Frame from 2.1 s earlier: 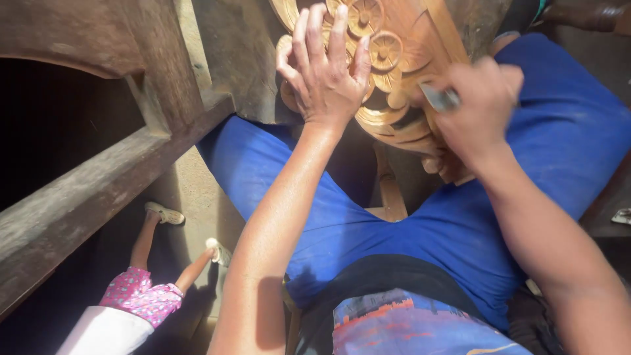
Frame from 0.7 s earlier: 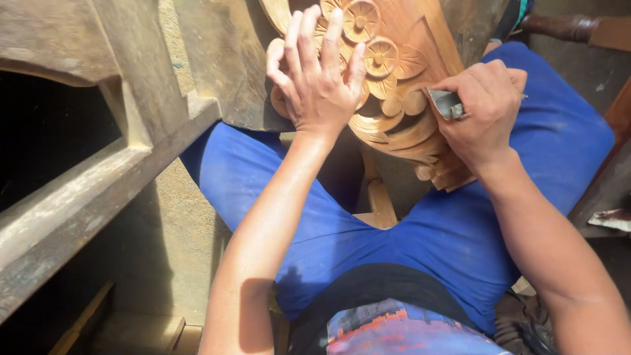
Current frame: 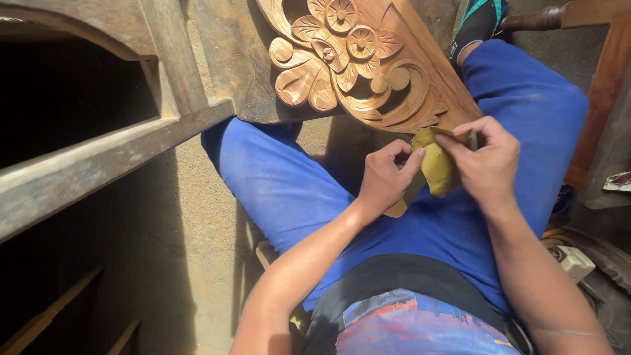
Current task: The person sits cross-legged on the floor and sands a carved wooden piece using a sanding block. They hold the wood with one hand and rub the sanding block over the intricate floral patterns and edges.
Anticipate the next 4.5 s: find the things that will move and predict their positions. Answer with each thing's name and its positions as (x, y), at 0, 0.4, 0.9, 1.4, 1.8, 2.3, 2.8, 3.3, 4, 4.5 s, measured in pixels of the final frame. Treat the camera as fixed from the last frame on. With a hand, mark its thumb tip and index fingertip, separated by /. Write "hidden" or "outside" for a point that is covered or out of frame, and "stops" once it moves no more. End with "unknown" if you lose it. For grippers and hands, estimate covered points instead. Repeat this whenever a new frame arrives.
carved wooden panel: (343, 22) (343, 22) (343, 22) (343, 22) (359, 12) (360, 16) (363, 18) (360, 13) stops
grey and yellow sandpaper: (438, 161) (430, 190) (448, 233) (445, 178) (417, 58) (410, 58) (404, 65) (419, 79) (418, 110) (413, 105)
left hand: (423, 152)/(413, 166) (425, 189)/(415, 184) (433, 215)/(427, 195) (418, 148)/(421, 152) outside outside outside outside outside outside
right hand: (437, 137)/(451, 137) (448, 189)/(450, 185) (439, 222)/(443, 222) (429, 146)/(433, 142) (406, 47)/(411, 54) (406, 49)/(405, 48) (416, 54)/(404, 55) (410, 49)/(414, 52) (408, 67)/(414, 69) (409, 58)/(415, 63)

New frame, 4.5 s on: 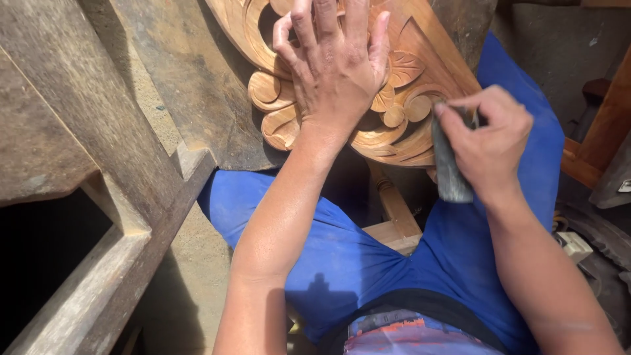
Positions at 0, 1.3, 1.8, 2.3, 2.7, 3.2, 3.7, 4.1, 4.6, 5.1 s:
carved wooden panel: (373, 39) (379, 38) (374, 41) (377, 46) (372, 30) (369, 16) (367, 19) (367, 19) (350, 32) (351, 30)
grey and yellow sandpaper: (451, 156) (475, 157) (458, 156) (458, 106) (462, 183) (491, 129) (459, 145) (506, 92) outside outside
small red sandpaper: (625, 185) (625, 185) (625, 185) (625, 185) (625, 185) (625, 185) (625, 185) (625, 185) (625, 185) outside
left hand: (383, 5)/(358, 13) (380, 4)/(356, 15) (378, 6)/(357, 17) (372, 13)/(358, 20) (377, 4)/outside (386, 3)/outside (387, 2)/outside (413, 23)/outside (498, 93)/(485, 65) (493, 81)/(486, 65)
right hand: (442, 93)/(451, 102) (472, 100)/(479, 97) (454, 110)/(462, 109) (443, 91)/(444, 94) (450, 138)/(464, 132) (504, 81)/(516, 88) (452, 80)/(465, 92) (539, 27)/(554, 35) outside outside

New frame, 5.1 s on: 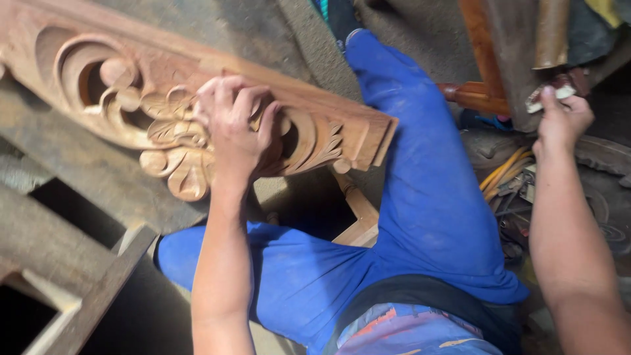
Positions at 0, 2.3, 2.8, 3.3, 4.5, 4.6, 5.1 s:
carved wooden panel: (182, 104) hidden hidden (210, 120) (190, 115) (204, 107) (235, 118)
small red sandpaper: (550, 94) (279, 124) (268, 127) (268, 125) (366, 145) (399, 113) (376, 104)
right hand: (552, 88)/(558, 89) (289, 109)/(291, 116) (274, 110)/(277, 117) (272, 107)/(278, 114) (370, 119)/(382, 120) (405, 84)/(417, 87) outside

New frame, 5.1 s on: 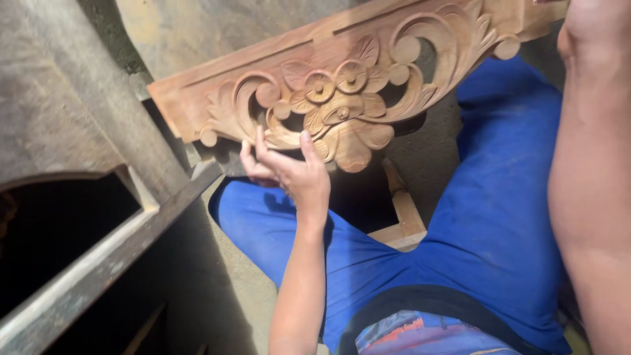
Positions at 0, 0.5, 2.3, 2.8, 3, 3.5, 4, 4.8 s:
carved wooden panel: (335, 89) (347, 67) (343, 65) (346, 63) (345, 60) (342, 68) stops
small red sandpaper: (484, 116) (459, 103) (428, 102) (415, 127) (432, 102) (448, 68) (449, 35) (448, 66)
left hand: (309, 131)/(267, 127) outside outside outside outside outside outside outside
right hand: outside/(579, 12) (461, 81)/(472, 81) (442, 72)/(453, 79) (426, 100)/(436, 104) (440, 81)/(450, 87) (442, 46)/(452, 49) (428, 21)/(444, 18) (436, 37)/(452, 39)

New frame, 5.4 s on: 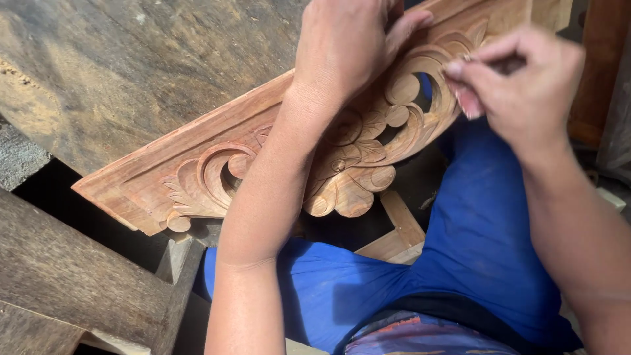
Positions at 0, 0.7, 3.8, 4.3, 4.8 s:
small red sandpaper: (466, 94) (462, 130) (465, 132) (459, 158) (467, 129)
left hand: (426, 18)/(388, 28) (427, 17)/(390, 27) (425, 5)/(376, 29) (425, 3)/(383, 20) unknown
right hand: (442, 67)/(471, 70) (450, 94)/(475, 100) (466, 88)/(490, 95) (465, 115)/(484, 125) (475, 80)/(497, 97)

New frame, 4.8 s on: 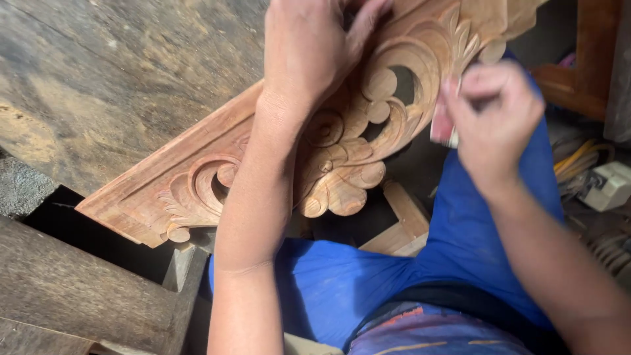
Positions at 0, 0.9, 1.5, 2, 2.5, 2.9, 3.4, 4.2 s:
carved wooden panel: (308, 130) (307, 131) (306, 133) (309, 134) (308, 144) (317, 173) (328, 152) (306, 159)
small red sandpaper: (445, 118) (457, 78) (447, 57) (455, 79) (528, 80) (504, 120) (529, 102) (456, 79)
right hand: (448, 67)/(471, 83) (452, 31)/(455, 48) (453, 21)/(453, 35) (439, 28)/(466, 41) (536, 51)/(549, 53) (510, 93)/(511, 98) (524, 75)/(542, 79) (433, 44)/(454, 58)

